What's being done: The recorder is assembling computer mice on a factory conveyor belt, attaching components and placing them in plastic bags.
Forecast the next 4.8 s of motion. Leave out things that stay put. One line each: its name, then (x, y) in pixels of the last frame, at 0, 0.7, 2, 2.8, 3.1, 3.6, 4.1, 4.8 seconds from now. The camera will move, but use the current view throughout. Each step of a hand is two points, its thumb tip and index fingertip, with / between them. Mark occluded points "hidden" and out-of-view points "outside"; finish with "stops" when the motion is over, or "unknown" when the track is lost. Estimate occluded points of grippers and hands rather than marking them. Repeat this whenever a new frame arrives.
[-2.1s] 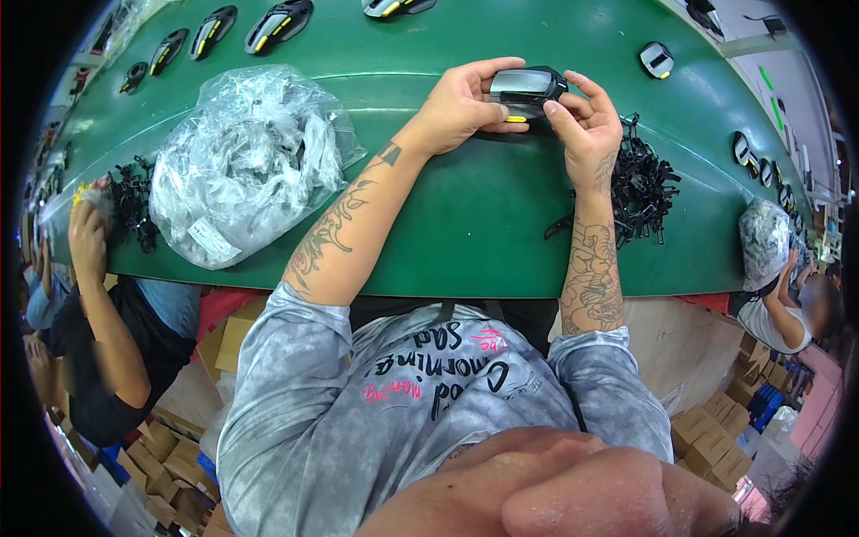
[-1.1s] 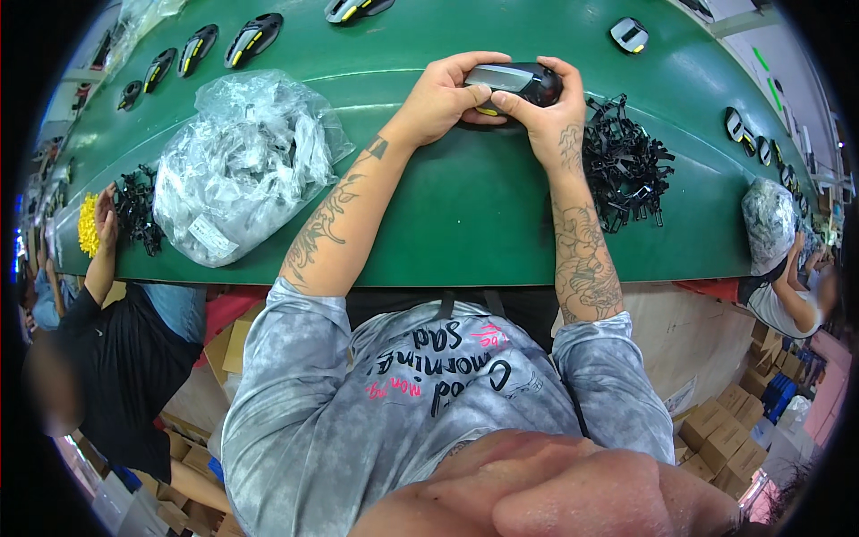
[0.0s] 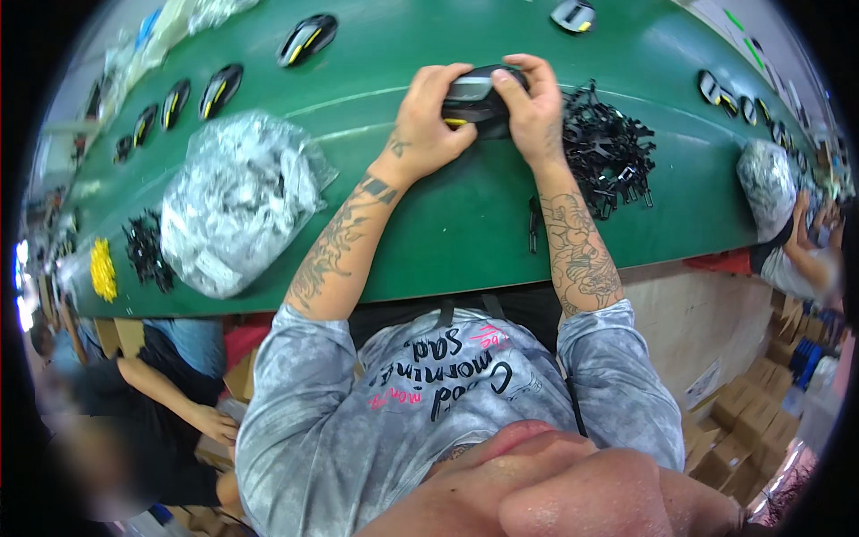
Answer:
black and gray mouse shell: (481, 98) hidden (272, 80) stops
black and gray mouse shell: (573, 16) (573, 16) (444, 66) (449, 75) (455, 75) (461, 80) (450, 79) (372, 37)
black plastic clip: (533, 226) (533, 226) (516, 202) (469, 57) (462, 57) hidden hidden hidden
left hand: (467, 122)/(465, 70) (544, 18)/outside (444, 88)/(441, 47) (441, 84)/(443, 53) (447, 93)/(445, 53) (442, 83)/(448, 57) (449, 102)/(435, 57) (386, 62)/(365, 51)
right hand: (493, 74)/(506, 59) (547, 68)/(558, 61) (508, 205)/(515, 184) (461, 69)/(480, 69) (474, 64)/(484, 72) (449, 81)/(487, 45) (462, 68)/(470, 41) (475, 44)/(491, 35)

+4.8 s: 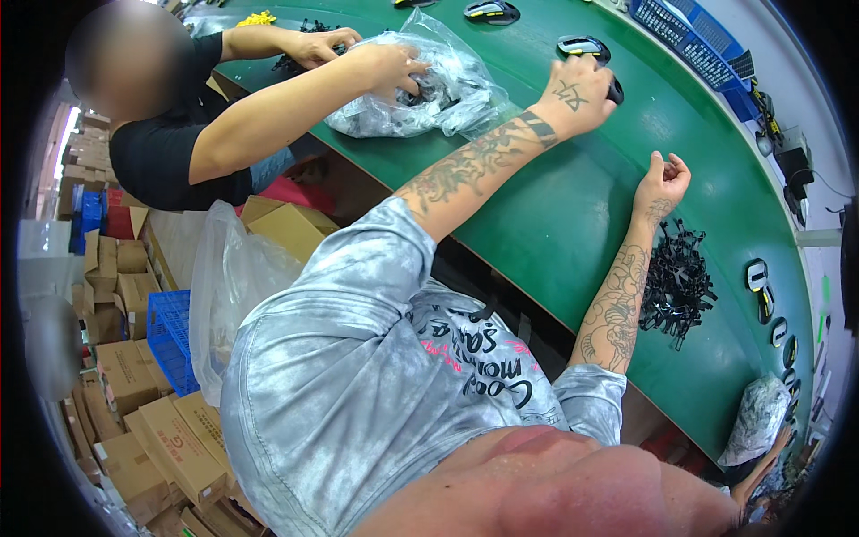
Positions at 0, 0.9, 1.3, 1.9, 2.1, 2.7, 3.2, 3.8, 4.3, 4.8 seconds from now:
black and gray mouse shell: (604, 87) (570, 61) stops
small clear bag of clips: hidden hidden (604, 158) (628, 155) (635, 158) (660, 162) (691, 241) (619, 161) (621, 174) (601, 152)
left hand: (607, 109)/(601, 91) (418, 56)/(409, 58) (620, 130)/(595, 133) (632, 156)/(638, 147) (627, 155)/(634, 150) (637, 152)/(649, 180) (622, 120)/(639, 144) (629, 127)/(636, 135) (631, 151)/(640, 143) (610, 106)/(630, 136)
right hand: (659, 152)/(671, 156) (650, 157)/(653, 156) (631, 151)/(626, 143) (659, 160)/(659, 161) (690, 173)/(686, 170) (656, 182)/(647, 189) (707, 240)/(714, 215) (537, 137)/(528, 110) (444, 89)/(459, 75) (602, 119)/(602, 106)

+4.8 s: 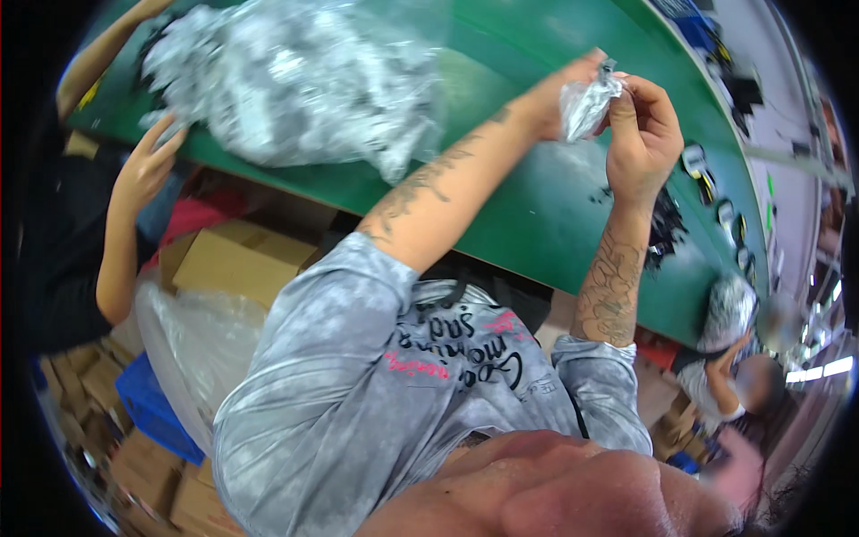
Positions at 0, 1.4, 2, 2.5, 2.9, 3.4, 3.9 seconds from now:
small clear bag of clips: (580, 110) (563, 142) (568, 124) (577, 123) (585, 122) (575, 131) (566, 140)
small clear bag of clips: (607, 83) (604, 148) (662, 195) (608, 85) (602, 74) hidden hidden
small clear bag of clips: hidden hidden hidden hidden (378, 31) (526, 57) (623, 122)
left hand: (592, 61)/(611, 91) (598, 138)/(616, 120) (602, 105)/(608, 96) (599, 64)/(625, 96) (614, 95)/(612, 84) (585, 44)/(600, 57) (618, 111)/(612, 116)
right hand: (604, 93)/(606, 78) (630, 130)/(623, 128) (709, 193)/(705, 199) (587, 102)/(586, 96) (375, 90)/(370, 60) (540, 13)/(527, 3) (671, 133)/(679, 134)

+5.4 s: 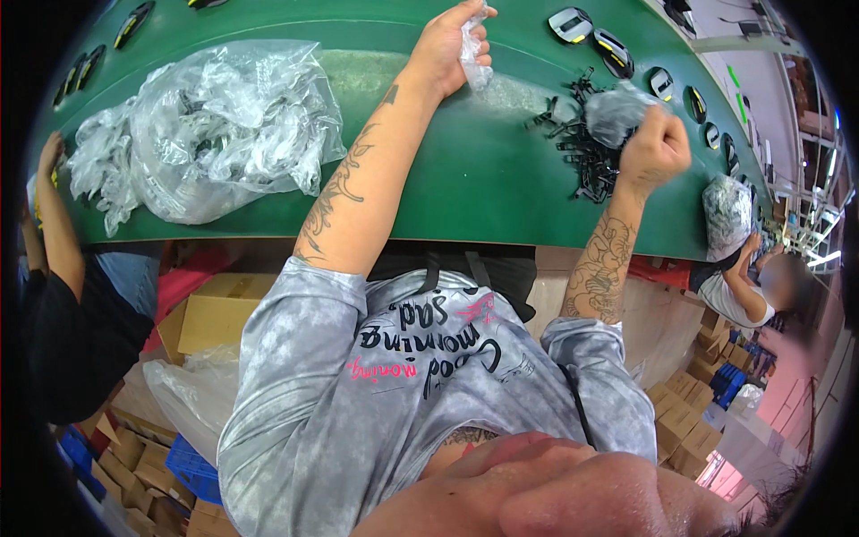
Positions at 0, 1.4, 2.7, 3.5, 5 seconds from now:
small clear bag of clips: (475, 60) (453, 55) (474, 67) hidden (474, 85)
small clear bag of clips: (617, 113) (467, 17) hidden hidden hidden
small clear bag of clips: hidden (517, 5) (491, 36) hidden hidden
small clear bag of clips: hidden hidden hidden (275, 51) (527, 36)
left hand: outside/(483, 11) outside (494, 22)/(503, 28) outside (496, 38)/(506, 33)
right hand: (643, 95)/(638, 121) outside (577, 43)/(579, 35) (312, 12)/(302, 10) (581, 52)/(568, 43)

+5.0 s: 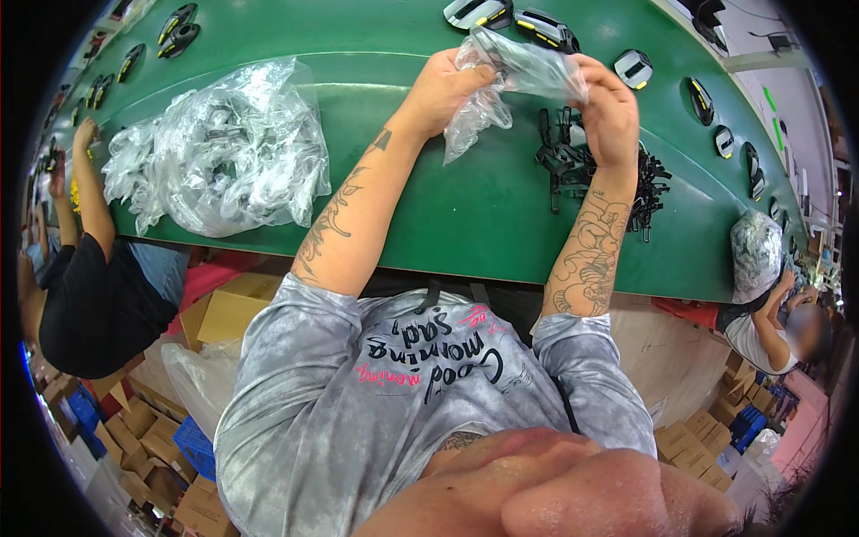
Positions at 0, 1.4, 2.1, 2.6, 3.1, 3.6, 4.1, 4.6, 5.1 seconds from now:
black and gray mouse shell: (476, 12) (476, 12) (476, 12) (476, 12) (476, 12) outside (500, 86) (505, 96) (499, 98)
black plastic clip: hidden hidden hidden hidden (503, 104) (499, 85) (501, 80) (504, 87) (506, 91)
small clear bag of clips: (472, 121) (474, 100) (353, 225) hidden hidden hidden hidden hidden hidden
small clear bag of clips: (528, 67) (521, 59) (362, 140) hidden hidden hidden hidden hidden hidden
left hand: (494, 70)/(507, 64) (466, 47)/(464, 60) (379, 168)/(385, 142) (216, 395)/(206, 393) (192, 169)/(181, 127) (403, 12)/outside (484, 98)/(503, 56) (479, 92)/(504, 66) (474, 58)/(504, 67)
right hand: (587, 82)/(572, 72) (589, 96)/(584, 98) (525, 69)/(529, 63) (535, 70)/(539, 66) (513, 108)/(520, 77) (516, 98)/(519, 85) (527, 88)/(522, 77) (535, 93)/(531, 84) (539, 94)/(533, 87)

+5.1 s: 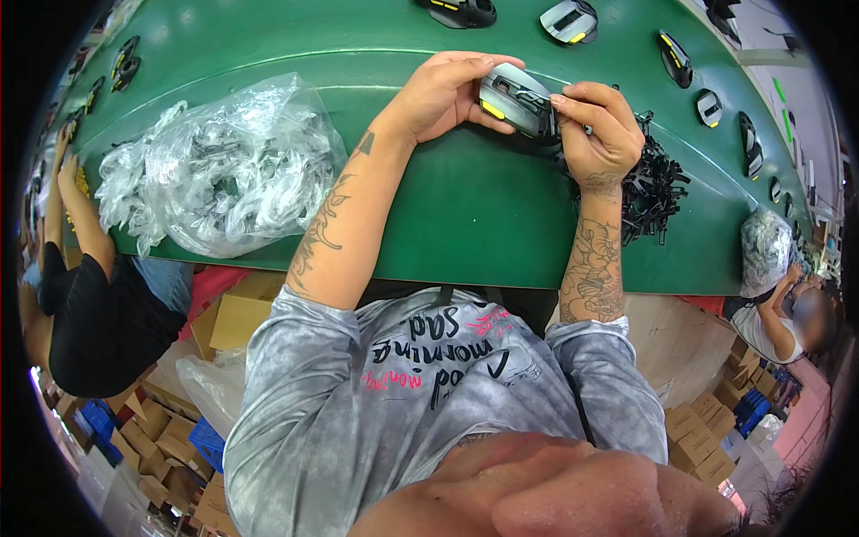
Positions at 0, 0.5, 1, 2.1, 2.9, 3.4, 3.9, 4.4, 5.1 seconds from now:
black and gray mouse shell: (518, 101) (517, 101) (522, 81) (529, 88) (539, 90) (548, 91) (545, 107) (248, 7) (261, 22)
black and gray mouse shell: (569, 21) (569, 21) (569, 21) (569, 21) (569, 21) (569, 21) (569, 21) (569, 21) (506, 11)
black plastic clip: (528, 97) (525, 98) (528, 79) hidden hidden (534, 74) hidden hidden hidden
left hand: (492, 59)/(522, 66) (494, 62)/(522, 70) (503, 68)/(515, 51) (503, 72)/(513, 48) (501, 62)/(513, 46) (494, 61)/(515, 54) (516, 121)/(531, 63) outside (489, 31)/outside
right hand: (562, 100)/(558, 94) (557, 103)/(552, 99) (545, 92)/(564, 59) (511, 89)/(549, 60) (527, 88)/(556, 54) (542, 83)/(573, 54) (550, 68)/(554, 69) (650, 75)/(646, 67) (556, 139)/(567, 116)

